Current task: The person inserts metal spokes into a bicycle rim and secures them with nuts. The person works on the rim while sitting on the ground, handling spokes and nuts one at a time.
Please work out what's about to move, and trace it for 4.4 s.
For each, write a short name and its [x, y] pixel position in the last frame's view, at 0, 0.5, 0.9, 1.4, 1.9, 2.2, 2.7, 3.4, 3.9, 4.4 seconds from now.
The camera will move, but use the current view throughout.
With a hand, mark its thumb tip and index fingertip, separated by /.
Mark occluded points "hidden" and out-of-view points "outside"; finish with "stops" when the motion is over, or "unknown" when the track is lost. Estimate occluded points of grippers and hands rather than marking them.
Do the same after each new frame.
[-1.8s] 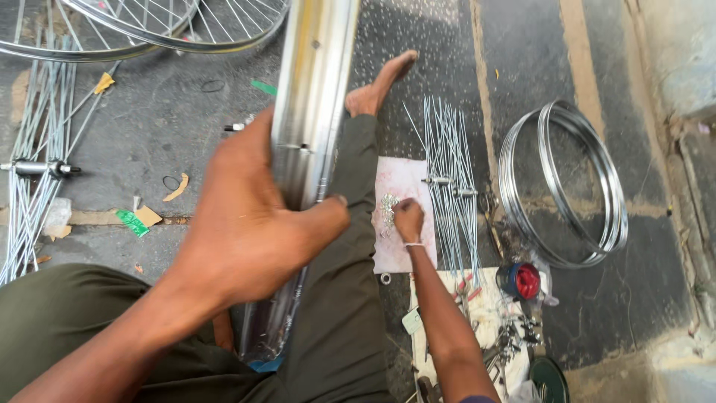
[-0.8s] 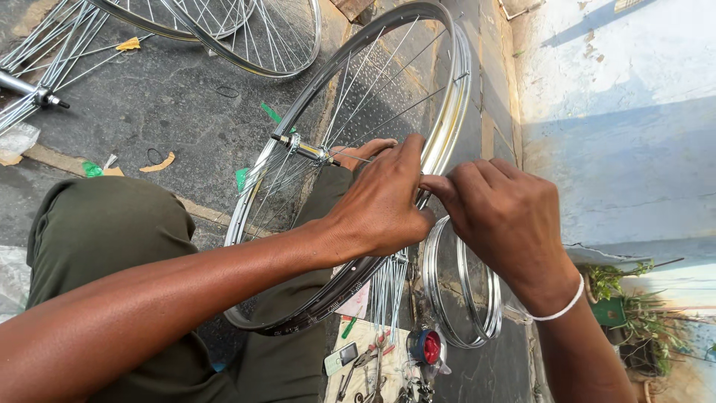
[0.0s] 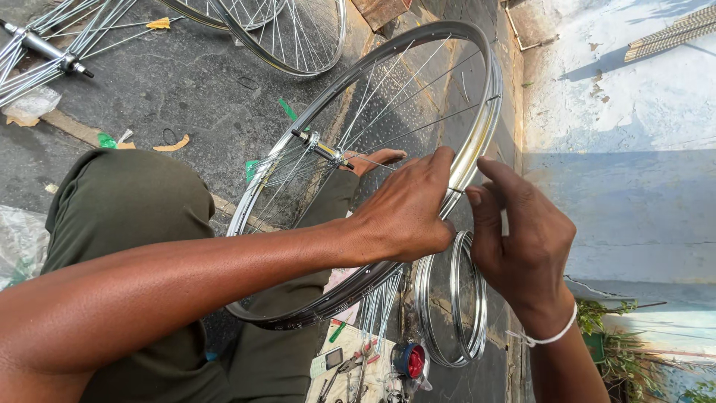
partly laced chrome bicycle wheel: [364, 170] [365, 171] [368, 171] [372, 170] [392, 161] [400, 150] [432, 146] [444, 146] [436, 149] [426, 141]
left hand: [434, 225]/[441, 178] [435, 226]/[441, 183] [436, 226]/[443, 181] [436, 229]/[443, 180] [444, 182]/[452, 108] [442, 154]/[451, 86] [425, 166]/[438, 111] [423, 197]/[428, 139] [423, 180]/[430, 125] [414, 174]/[415, 127]
right hand: [469, 195]/[478, 158] [462, 195]/[472, 159] [458, 197]/[471, 160] [470, 181]/[486, 151] [452, 220]/[464, 211] [330, 184]/[333, 175] [285, 115]/[279, 112] [376, 89]/[343, 51] [347, 174]/[332, 173] [298, 126]/[302, 130]

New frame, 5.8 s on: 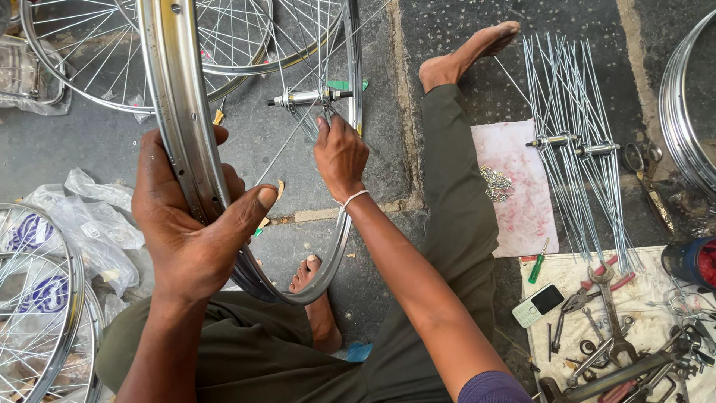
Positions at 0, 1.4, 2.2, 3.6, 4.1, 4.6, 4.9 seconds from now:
partly laced chrome bicycle wheel: [255, 123] [237, 129] [222, 127] [225, 145] [218, 176] [234, 188] [238, 191]
small metal spoke nut: hidden hidden hidden hidden [251, 117] [180, 176] [196, 171]
left hand: [266, 185]/[216, 141] [258, 177]/[213, 115] [254, 186]/[240, 113] [252, 209]/[249, 134] [263, 209]/[255, 129] [282, 206]/[268, 153] [286, 210]/[271, 155]
right hand: [322, 121]/[329, 127] [293, 183]/[294, 171] [289, 138]/[294, 129] [482, 210]/[489, 208] [290, 139]/[266, 129] [205, 166]/[137, 163] [220, 164]/[161, 159]

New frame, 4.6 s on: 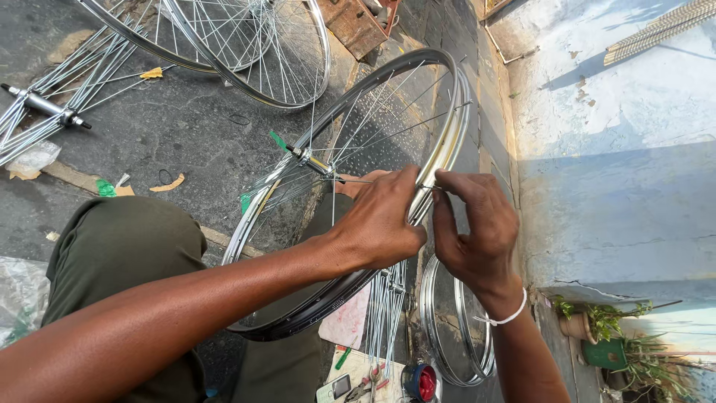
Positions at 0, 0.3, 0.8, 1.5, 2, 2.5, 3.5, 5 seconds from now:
partly laced chrome bicycle wheel: [349, 190] [344, 193] [345, 194] [344, 198] [343, 194] [344, 195] [385, 161] [382, 193]
left hand: [408, 230]/[413, 194] [407, 234]/[411, 196] [408, 233]/[410, 199] [406, 236]/[411, 197] [403, 236]/[412, 191] [404, 234]/[411, 193] [394, 208]/[395, 145] [392, 217]/[390, 184]
right hand: [439, 191]/[444, 172] [442, 195]/[442, 176] [428, 196]/[447, 193] [432, 193]/[429, 149] [426, 190]/[428, 150] [429, 192]/[426, 153] [332, 218]/[335, 205] [334, 299]/[335, 299]

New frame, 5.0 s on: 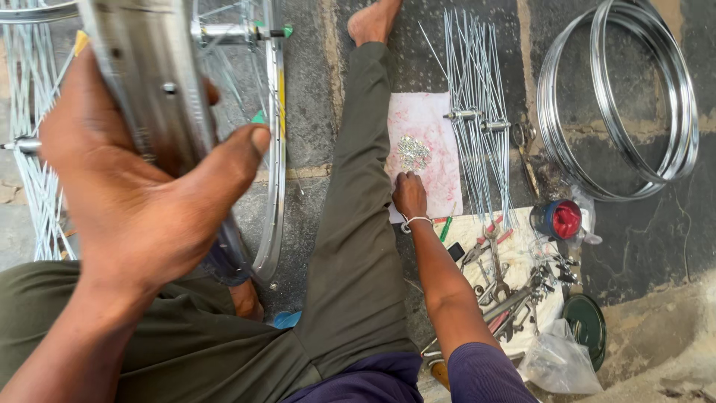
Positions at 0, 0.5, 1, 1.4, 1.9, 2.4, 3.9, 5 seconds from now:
partly laced chrome bicycle wheel: [185, 101] [223, 60] [220, 45] [221, 64] [198, 66] [193, 62] [282, 63] [281, 63]
left hand: [255, 127]/[192, 69] [294, 140]/[261, 42] [306, 155]/[277, 77] [316, 158]/[280, 97] [319, 143]/[285, 80] [318, 139]/[285, 78] [152, 121]/[128, 33] [150, 123]/[114, 30]
right hand: [398, 183]/[400, 181] [397, 184]/[401, 177] [386, 182]/[394, 180] [404, 122]/[399, 119] [253, 99]/[200, 32] [257, 111]/[201, 63] [181, 145]/[156, 90] [222, 156]/[181, 96]

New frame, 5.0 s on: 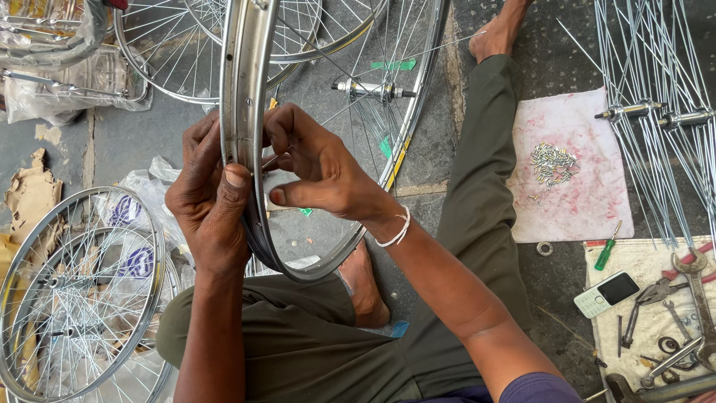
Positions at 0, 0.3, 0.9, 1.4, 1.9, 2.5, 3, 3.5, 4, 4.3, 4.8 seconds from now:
partly laced chrome bicycle wheel: [319, 112] [319, 114] [301, 115] [300, 117] [298, 104] [270, 109] [275, 116] [261, 127] [269, 156] [262, 156] [273, 133]
left hand: [238, 172]/[228, 123] [240, 175]/[228, 124] [280, 192]/[270, 172] [325, 197]/[290, 168] [336, 202]/[304, 173] [304, 189]/[266, 163] [309, 191]/[283, 151] [283, 191]/[260, 129] [294, 173]/[264, 161] [296, 178]/[269, 160] [319, 184]/[302, 153]
right hand: [278, 185]/[257, 151] [266, 190]/[249, 158] [363, 148]/[362, 145] [343, 132]/[344, 120] [276, 111]/[271, 84] [358, 111]/[366, 111] [350, 145]/[351, 137] [321, 109]/[324, 95] [487, 150]/[496, 139] [524, 191]/[532, 188] [491, 96]/[487, 99]

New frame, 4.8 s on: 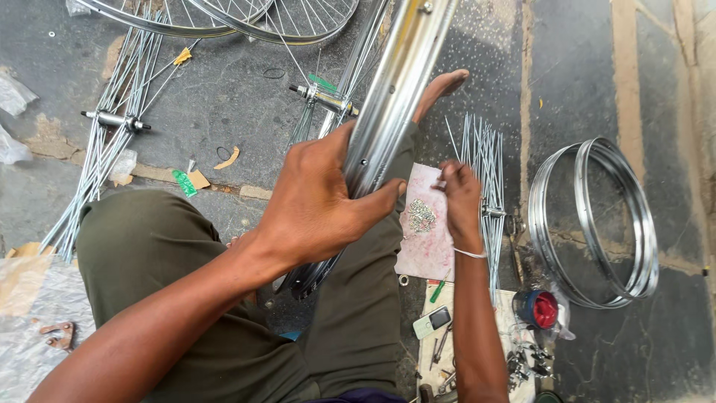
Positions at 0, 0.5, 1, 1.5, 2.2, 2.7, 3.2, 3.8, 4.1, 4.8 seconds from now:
partly laced chrome bicycle wheel: [364, 129] [349, 132] [336, 123] [364, 127] [378, 140] [374, 140] [372, 141] [349, 147] [359, 160] [364, 111]
left hand: [393, 187]/[374, 155] [400, 194]/[396, 114] [382, 191]/[387, 153] [347, 180]/[342, 136] [329, 179]/[318, 134] [324, 177]/[314, 134] [321, 167]/[316, 128] [350, 204]/[338, 152] [371, 187]/[361, 137] [373, 186]/[365, 134]
right hand: [444, 171]/[437, 172] [375, 173]/[359, 142] [367, 179]/[351, 156] [342, 201]/[323, 174] [340, 178]/[309, 164] [333, 175]/[300, 158] [333, 161]/[301, 156] [438, 181]/[437, 176] [432, 242]/[436, 238] [412, 249]/[414, 245]

